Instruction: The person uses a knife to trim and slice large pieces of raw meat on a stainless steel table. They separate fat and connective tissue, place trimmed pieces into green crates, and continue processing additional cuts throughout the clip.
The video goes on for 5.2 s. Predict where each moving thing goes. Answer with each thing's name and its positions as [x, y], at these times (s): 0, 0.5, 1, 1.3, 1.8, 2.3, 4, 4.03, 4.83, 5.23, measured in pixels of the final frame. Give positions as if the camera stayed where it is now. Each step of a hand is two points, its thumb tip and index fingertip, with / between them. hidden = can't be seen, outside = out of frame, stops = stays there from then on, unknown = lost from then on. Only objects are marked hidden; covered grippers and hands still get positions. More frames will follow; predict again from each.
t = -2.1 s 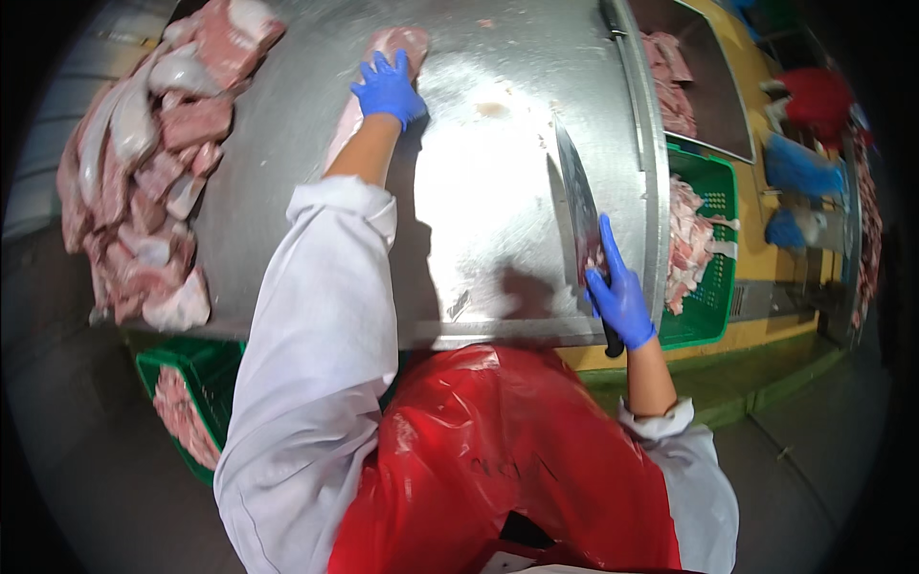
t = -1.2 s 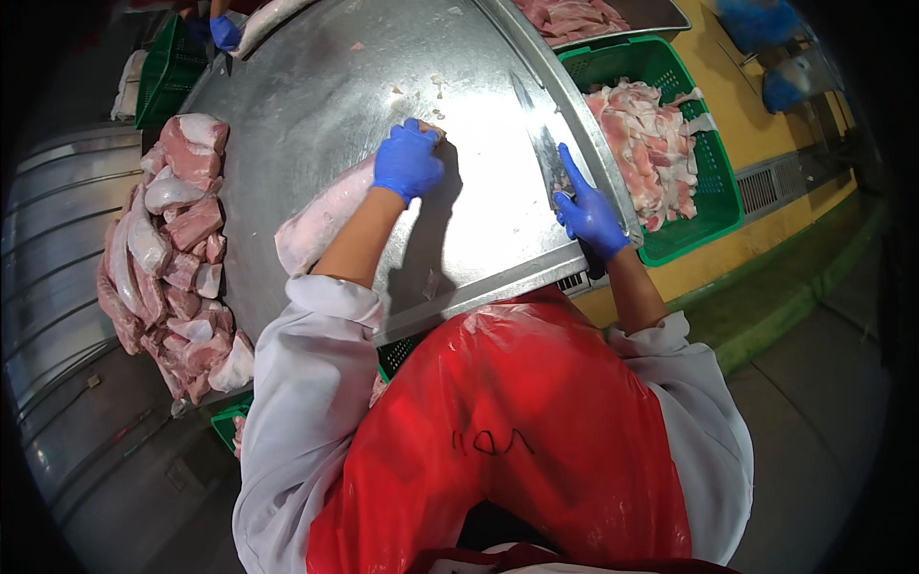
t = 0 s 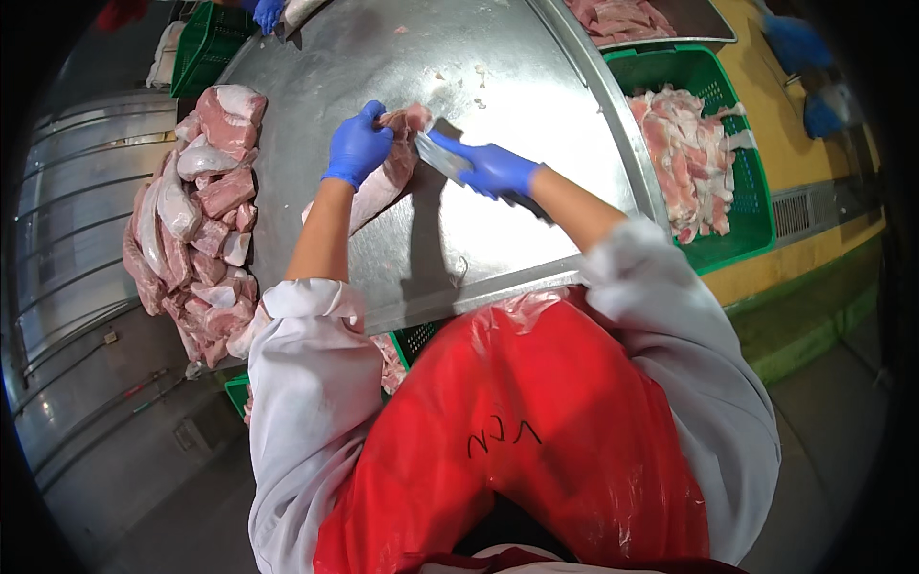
large black-handled knife: [457, 165] [452, 183] [411, 178] [390, 145] [413, 224] [371, 172] [334, 301] [329, 297] [514, 268] [500, 224]
long pink pork loin: [373, 184] [379, 178] [389, 172] [386, 175] [386, 183] [375, 179] [340, 218] [336, 217] [372, 188] [372, 188]
pale sheet of fat and membrane: hidden hidden hidden [393, 155] [403, 158] [391, 148] [355, 214] [348, 208] [467, 150] [513, 128]
short pink meat trimming: hidden [395, 109] [399, 94] [410, 111] [375, 106] [376, 119] [239, 166] [233, 168] [379, 254] [433, 236]
left hand: [390, 128]/[388, 113] [387, 113]/[389, 102] [384, 101]/[381, 91] [406, 123]/[400, 117] [386, 122]/[379, 122] [385, 138]/[372, 139] [272, 169]/[247, 183] [265, 169]/[239, 183] [366, 284]/[356, 269] [435, 263]/[427, 254]
right hand: [461, 169]/[433, 128] [449, 186]/[429, 147] [406, 183]/[399, 142] [414, 194]/[405, 155] [392, 205]/[393, 172] [377, 211]/[380, 188] [345, 280]/[340, 258] [344, 284]/[339, 262] [559, 272]/[511, 247] [527, 233]/[495, 204]

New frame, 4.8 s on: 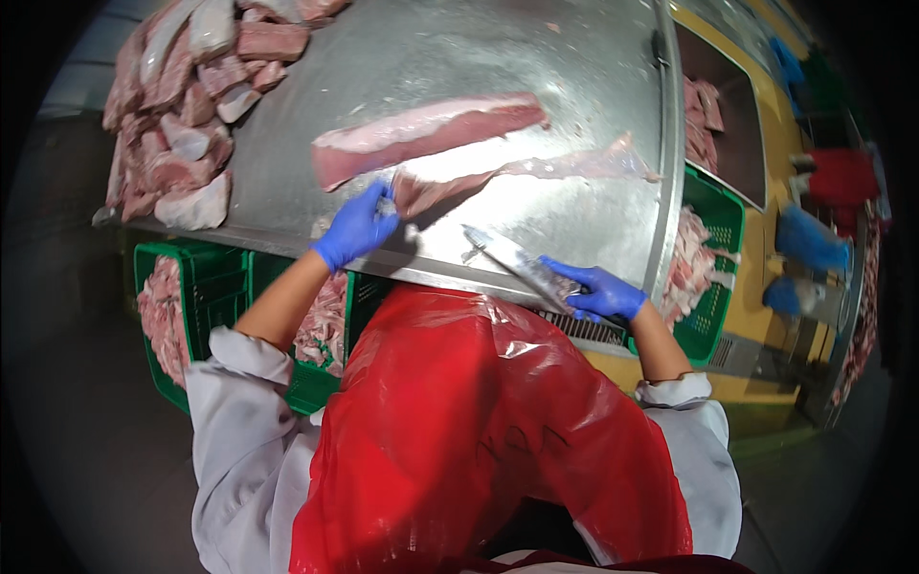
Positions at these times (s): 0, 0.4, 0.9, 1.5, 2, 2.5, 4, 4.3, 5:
large black-handled knife: [538, 277] [534, 233] [532, 237] [620, 147] [626, 212] [624, 258] [342, 173] [386, 158] [354, 149]
pale sheet of fat and membrane: [574, 165] [590, 168] [591, 173] [578, 167] [590, 190] [545, 152] hidden hidden hidden
short pink meat trimming: [428, 192] [461, 206] [390, 195] hidden hidden hidden hidden hidden hidden
left hand: [398, 213]/[392, 192] [449, 231]/[445, 218] [372, 210]/[371, 206] [546, 205]/[550, 188] [568, 175]/[571, 172] [516, 153]/[518, 150] [305, 279]/[292, 265] [284, 287]/[274, 277] [343, 190]/[343, 188]
right hand: [574, 301]/[546, 259] [551, 254]/[542, 215] [553, 255]/[537, 220] [628, 166]/[629, 128] [644, 246]/[636, 207] [626, 277]/[644, 242] [373, 168]/[337, 171] [417, 152]/[383, 154] [374, 158]/[344, 133]

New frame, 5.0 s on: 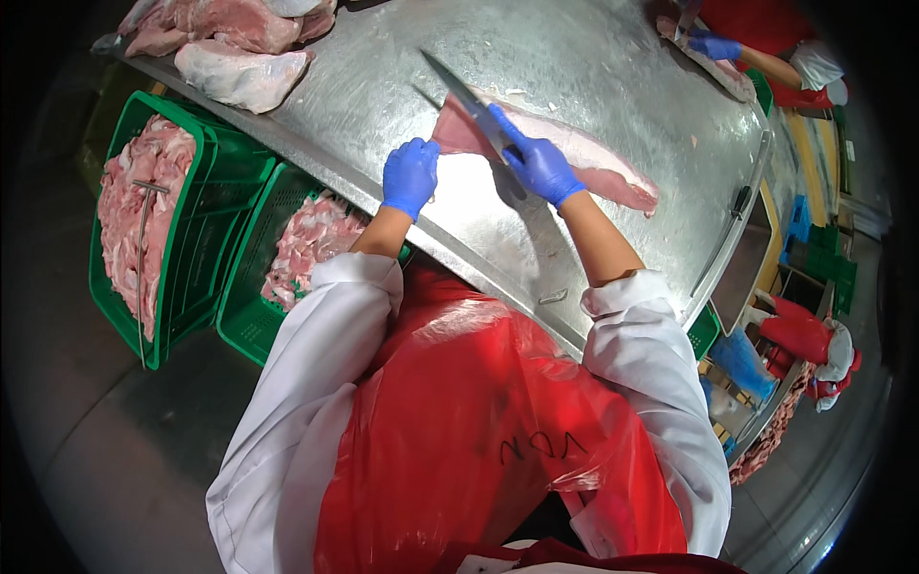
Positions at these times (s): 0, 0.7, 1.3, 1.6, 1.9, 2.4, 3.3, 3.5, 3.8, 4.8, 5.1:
large black-handled knife: [491, 132] [438, 139] [602, 230] [656, 213] [629, 217] [596, 281] [650, 203] [608, 221] [628, 192] [628, 197] [592, 202]
long pink pork loin: [557, 151] [557, 151] [557, 151] [554, 152] [547, 148] [536, 151] [541, 144] [537, 147] [553, 162] [541, 153] [558, 153]
left hand: [435, 158]/[434, 154] [435, 154]/[431, 151] [331, 209]/[316, 212] [457, 146]/[452, 127] [528, 117]/[527, 109] [522, 122]/[516, 119] [620, 176]/[608, 170] [611, 164]/[601, 163] [622, 167]/[611, 166] [583, 138]/[590, 125] [619, 144]/[630, 139]
right hand: [504, 155]/[494, 110] [477, 168]/[443, 140] [596, 260]/[616, 229] [645, 220]/[676, 213] [622, 223]/[649, 212] [598, 278]/[626, 261] [637, 210]/[666, 202] [603, 235]/[623, 209] [619, 203]/[639, 184] [619, 205]/[644, 188] [589, 215]/[609, 185]

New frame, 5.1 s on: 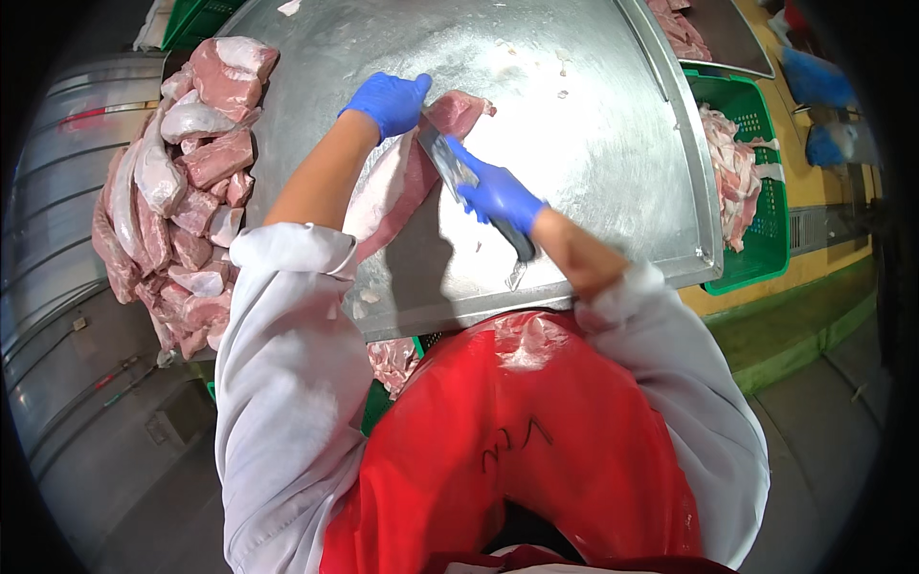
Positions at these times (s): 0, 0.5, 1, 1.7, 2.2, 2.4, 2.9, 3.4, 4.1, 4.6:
large black-handled knife: [454, 172] [442, 190] [415, 169] [390, 206] [374, 241] [352, 202] [351, 287] [334, 299] [461, 86] [490, 166]
long pink pork loin: [396, 175] [396, 176] [393, 176] [370, 190] [338, 209] [330, 217] [247, 288] [300, 293] [418, 181] [455, 202]
long thin fatty strip: hidden [403, 131] [391, 130] [351, 152] [310, 172] [303, 180] [236, 239] [284, 141] hidden hidden
left hand: [414, 108]/[415, 90] [419, 95]/[425, 83] [403, 77]/[412, 73] [359, 83]/[368, 75] [313, 87]/[320, 77] [304, 83]/[310, 74] [166, 107]/[181, 85] unknown
right hand: [460, 187]/[452, 139] [450, 209]/[441, 161] [417, 176]/[408, 135] [403, 225]/[394, 181] [389, 257]/[378, 210] [363, 225]/[354, 179] [355, 291]/[339, 247] [331, 315]/[301, 279] [476, 97]/[457, 67] [495, 178]/[479, 135]

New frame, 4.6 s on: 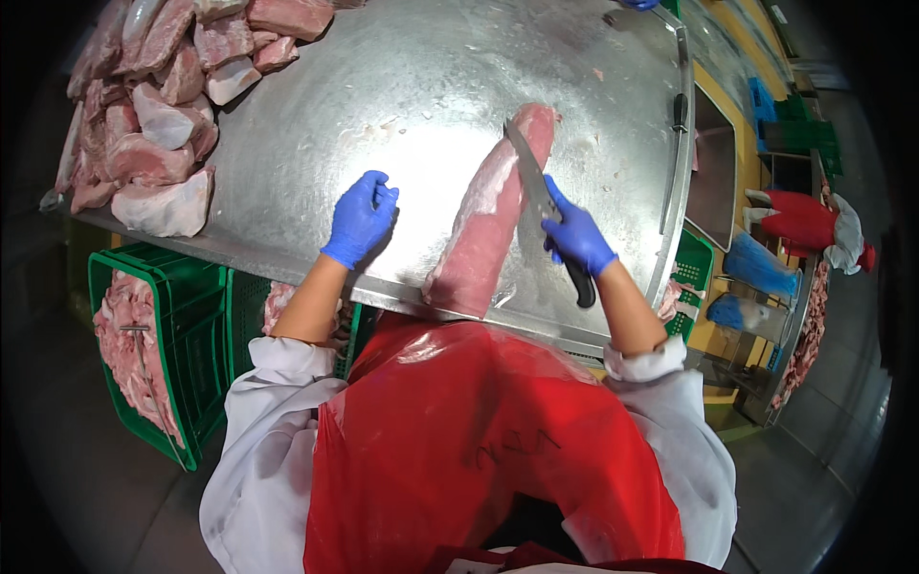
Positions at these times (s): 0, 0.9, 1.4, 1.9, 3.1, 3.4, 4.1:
large black-handled knife: [541, 205] [512, 153] [500, 194] [491, 225] [412, 334] [331, 329] [481, 279]
long pink pork loin: [491, 212] [468, 214] [472, 214] [465, 209] [426, 239] [421, 227] [463, 206]
thin pink meat strip: hidden hidden hidden [472, 182] [318, 363] [179, 377] hidden
left hand: [395, 192]/[384, 183] [458, 166]/[448, 169] [469, 155]/[465, 163] [488, 145]/[488, 150] [192, 264]/[205, 291] [113, 469]/[97, 430] [381, 216]/[369, 201]
right hand: [543, 217]/[545, 177] [513, 162]/[524, 122] [511, 213]/[500, 168] [498, 234]/[492, 188] [419, 340]/[401, 290] [344, 332]/[313, 300] [499, 314]/[485, 265]

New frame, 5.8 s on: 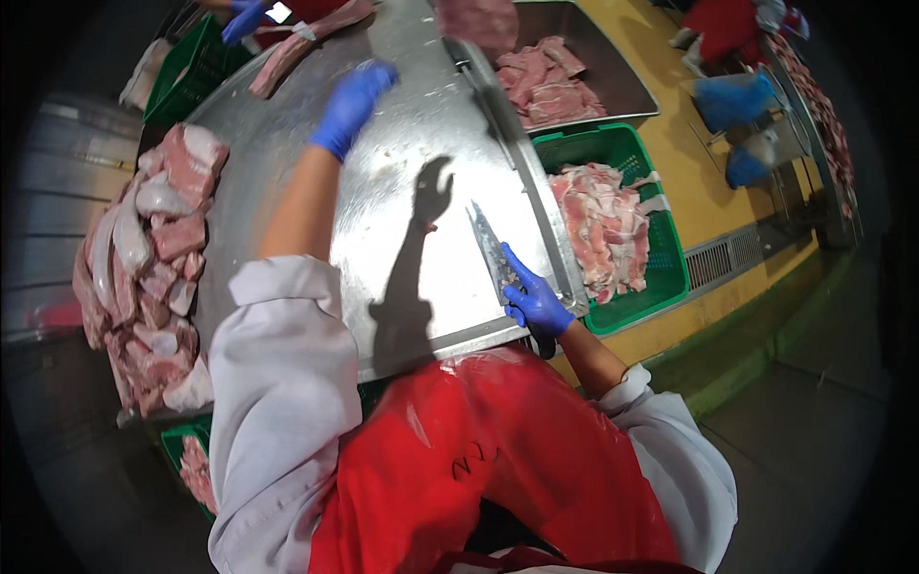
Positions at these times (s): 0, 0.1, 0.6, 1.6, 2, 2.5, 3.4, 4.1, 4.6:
large black-handled knife: [503, 276] [515, 270] [509, 258] [357, 283] [391, 262] [497, 229] [364, 219] [361, 277] [426, 346]
long pink pork loin: [478, 20] [502, 7] hidden hidden hidden hidden hidden hidden hidden
fat-covered pork loin: [191, 387] [191, 387] [191, 387] [194, 386] [279, 332] [330, 260] [325, 232] [325, 232] [308, 218]
left hand: [389, 75]/[397, 78] [417, 140]/[423, 136] [320, 405]/[316, 391] [220, 375]/[209, 367] [335, 335]/[325, 316] [325, 225]/[288, 200] [326, 213]/[300, 183] [329, 215]/[305, 189] [322, 219]/[294, 187]
right hand: [506, 293]/[505, 250] [519, 289]/[521, 246] [506, 287]/[507, 244] [366, 305]/[357, 261] [403, 285]/[396, 237] [491, 252]/[503, 214] [366, 226]/[365, 192] [364, 286]/[362, 247] [431, 371]/[428, 329]

